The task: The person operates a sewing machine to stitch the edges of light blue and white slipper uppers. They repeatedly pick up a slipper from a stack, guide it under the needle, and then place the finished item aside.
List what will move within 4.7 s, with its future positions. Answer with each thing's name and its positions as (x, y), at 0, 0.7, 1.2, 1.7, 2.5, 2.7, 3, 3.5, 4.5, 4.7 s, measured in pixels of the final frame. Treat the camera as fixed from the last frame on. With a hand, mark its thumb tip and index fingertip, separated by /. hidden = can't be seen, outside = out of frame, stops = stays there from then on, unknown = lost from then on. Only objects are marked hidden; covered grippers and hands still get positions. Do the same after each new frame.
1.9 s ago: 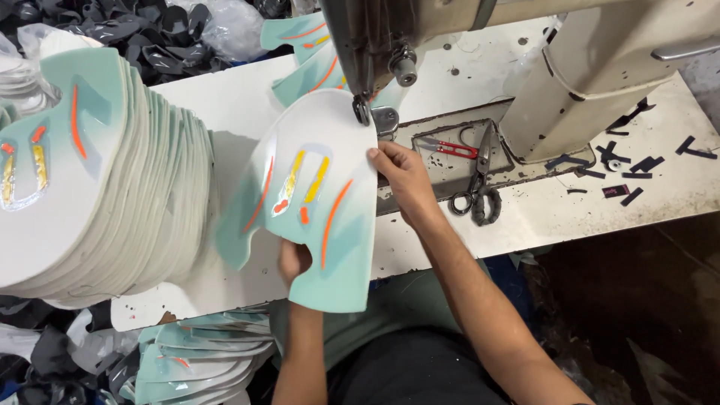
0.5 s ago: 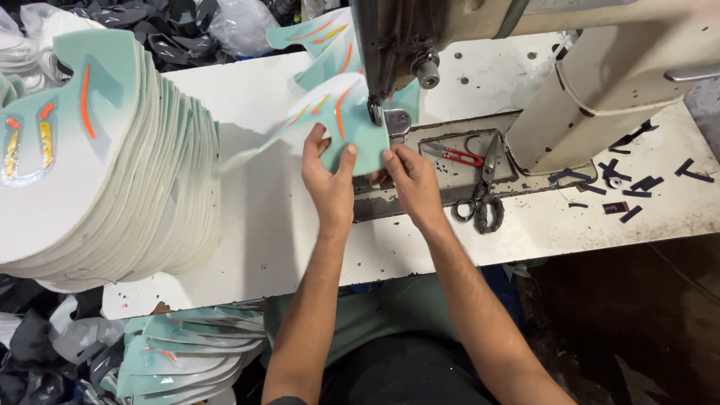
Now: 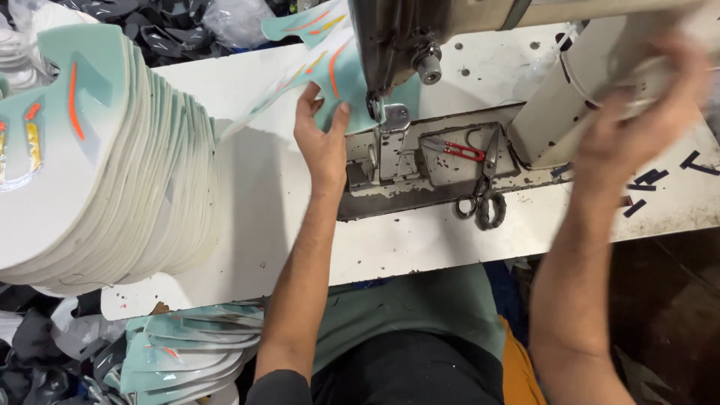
mint and white slipper upper: (313, 68) (333, 93) (333, 93) (333, 93) (333, 93) (333, 93) (333, 93) (333, 93) (346, 91) (349, 75)
mint and white slipper upper: (20, 146) (20, 146) (32, 156) (18, 127) (343, 252) (338, 244) (334, 237) (333, 237) (341, 239) (339, 242)
metal sewing machine lever: (664, 92) hidden hidden hidden hidden (696, 70) (696, 70) (671, 94) (698, 64) (698, 64)
left hand: (346, 106)/(319, 84) (268, 162)/(229, 125) (12, 175)/outside (42, 258)/outside (334, 307)/(332, 269) (327, 292)/(322, 259) (325, 284)/(313, 255) (326, 291)/(321, 270) (341, 288)/(333, 266) (332, 286)/(323, 263)
right hand: (623, 84)/(657, 46) (573, 178)/(571, 165) (427, 231)/(417, 225) (390, 262)/(376, 257) (392, 137)/(378, 152) (385, 130)/(370, 147) (512, 101)/(502, 91) (634, 125)/(667, 81) (395, 90)/(395, 80) (394, 107)/(396, 91)

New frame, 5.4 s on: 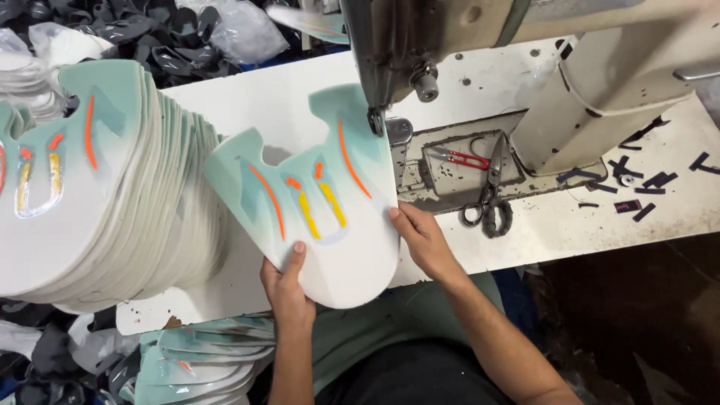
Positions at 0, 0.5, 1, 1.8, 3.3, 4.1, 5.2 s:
mint and white slipper upper: (321, 209) (311, 169) (302, 132) (276, 139) (322, 167) (322, 128) (317, 95)
left hand: (300, 245)/(291, 226) (301, 206)/(290, 186) (295, 168)/(283, 153) (309, 187)/(306, 174) (369, 233)/(349, 211) (350, 162)/(332, 144) (349, 128)/(331, 113)
right hand: (391, 210)/(382, 221) (383, 165)/(375, 183) (380, 152)/(368, 169) (383, 149)/(371, 171) (394, 200)/(390, 198) (598, 381)/(496, 341) (646, 191)/(619, 176)

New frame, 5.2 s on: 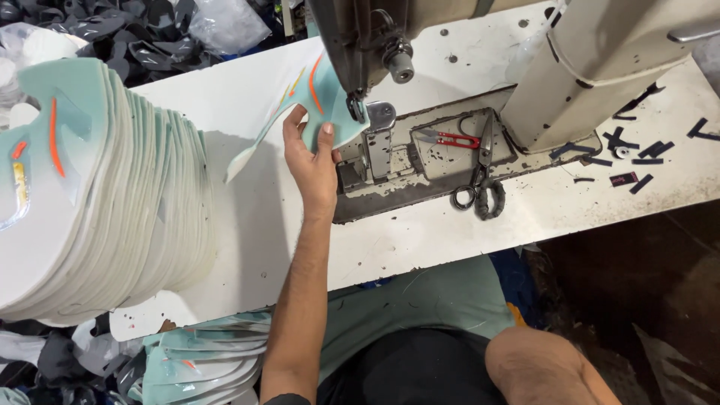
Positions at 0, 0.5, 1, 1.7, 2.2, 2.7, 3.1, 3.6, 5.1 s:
mint and white slipper upper: (297, 88) (299, 86) (295, 85) (312, 104) (318, 104) (318, 104) (318, 104) (318, 104) (341, 75)
mint and white slipper upper: (13, 186) (13, 186) (13, 186) (13, 186) (14, 183) (266, 269) (344, 280) (333, 253) (339, 263)
metal sewing machine lever: (693, 33) (693, 33) (693, 33) (661, 80) hidden hidden hidden (684, 48) (684, 48)
left hand: (328, 121)/(309, 106) (325, 118)/(304, 103) (323, 115)/(302, 102) (326, 126)/(306, 110) (1, 213)/outside (227, 302)/(179, 283) (338, 331)/(331, 294) (322, 299)/(312, 268) (326, 296)/(315, 267)

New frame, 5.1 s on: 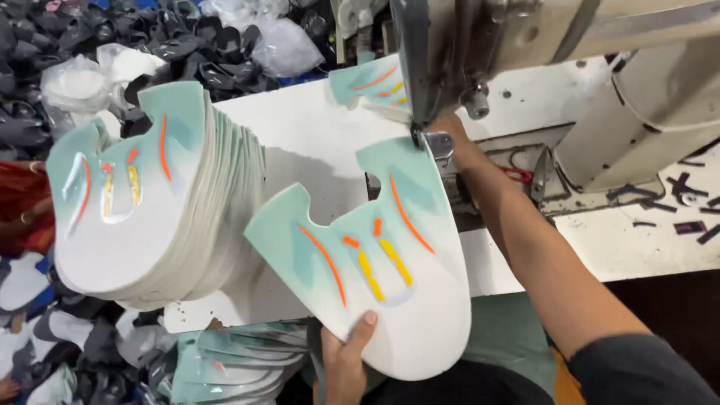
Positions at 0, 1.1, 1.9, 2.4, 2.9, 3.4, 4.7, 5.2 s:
mint and white slipper upper: (385, 88) hidden (361, 75) stops
mint and white slipper upper: (384, 270) (348, 168) (329, 124) (319, 160) (348, 187) (349, 156) (346, 107) (370, 108)
metal sewing machine lever: outside outside outside outside outside outside (717, 108) outside
left hand: (370, 302)/(357, 272) (327, 203)/(313, 184) (324, 166)/(312, 153) (371, 212)/(375, 210) (364, 280)/(353, 247) (394, 232)/(372, 209) (376, 139)/(359, 123) (366, 138)/(366, 130)
right hand: (422, 118)/(426, 108) (423, 152)/(405, 168) (421, 153)/(406, 174) (404, 167)/(391, 178) (418, 155)/(404, 173) (421, 161)/(406, 174) (701, 102)/outside (679, 97)/outside

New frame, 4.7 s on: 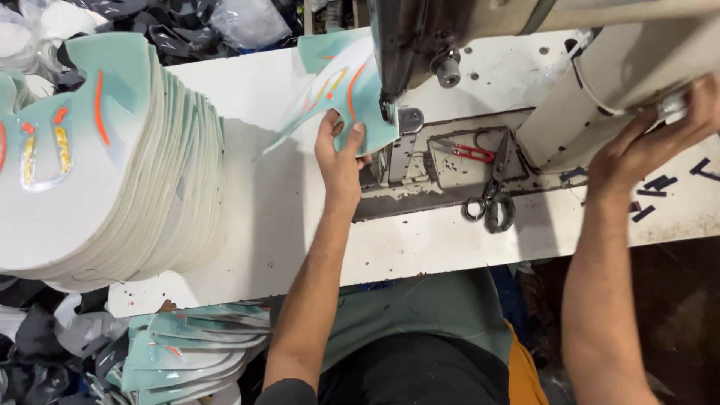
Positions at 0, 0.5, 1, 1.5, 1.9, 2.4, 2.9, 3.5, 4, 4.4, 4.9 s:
mint and white slipper upper: (328, 87) (352, 89) (347, 97) stops
mint and white slipper upper: (45, 154) (45, 154) (46, 160) (55, 156) (176, 207) (319, 269) (345, 272) (339, 252) stops
metal sewing machine lever: (677, 105) (683, 110) (689, 99) (697, 86) (704, 74) stops
left hand: (357, 121)/(341, 105) (347, 120)/(348, 113) (40, 176)/(7, 175) (54, 173)/(23, 163) unknown
right hand: (664, 101)/(690, 79) (645, 96)/(698, 93) (433, 270)/(415, 255) (377, 296)/(365, 284) (371, 255)/(362, 258) (400, 179)/(380, 186) (402, 157)/(386, 178) (397, 141)/(383, 161) stops

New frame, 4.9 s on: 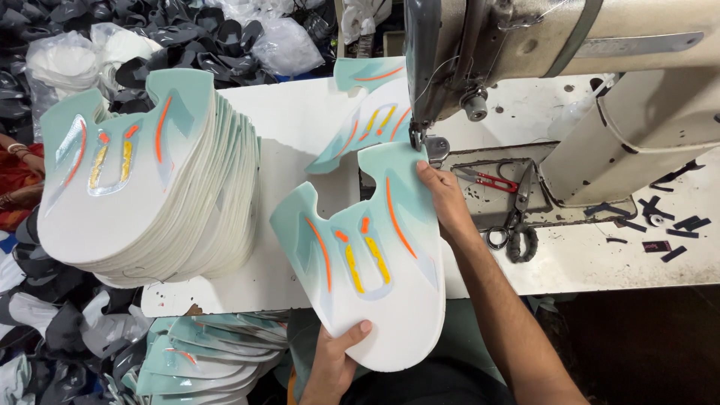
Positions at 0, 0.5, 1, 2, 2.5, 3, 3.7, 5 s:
mint and white slipper upper: (378, 121) (378, 121) (378, 121) (378, 121) (378, 121) (378, 121) (378, 121) (386, 97)
mint and white slipper upper: (364, 264) (365, 264) (366, 263) (367, 262) (368, 263) (360, 260) (354, 244) (353, 257)
metal sewing machine lever: outside outside outside outside outside outside (702, 148) hidden
left hand: (368, 324)/(362, 295) (367, 319)/(361, 295) (365, 316)/(363, 294) (363, 312)/(362, 294) (376, 324)/(355, 291) (363, 308)/(354, 285) (356, 292)/(344, 268) (329, 306)/(329, 291)
right hand: (422, 165)/(403, 177) (422, 166)/(403, 179) (423, 167)/(404, 178) (423, 167)/(404, 179) (423, 166)/(405, 181) (419, 161)/(403, 182) (674, 146)/(718, 117) (418, 139)/(421, 122)

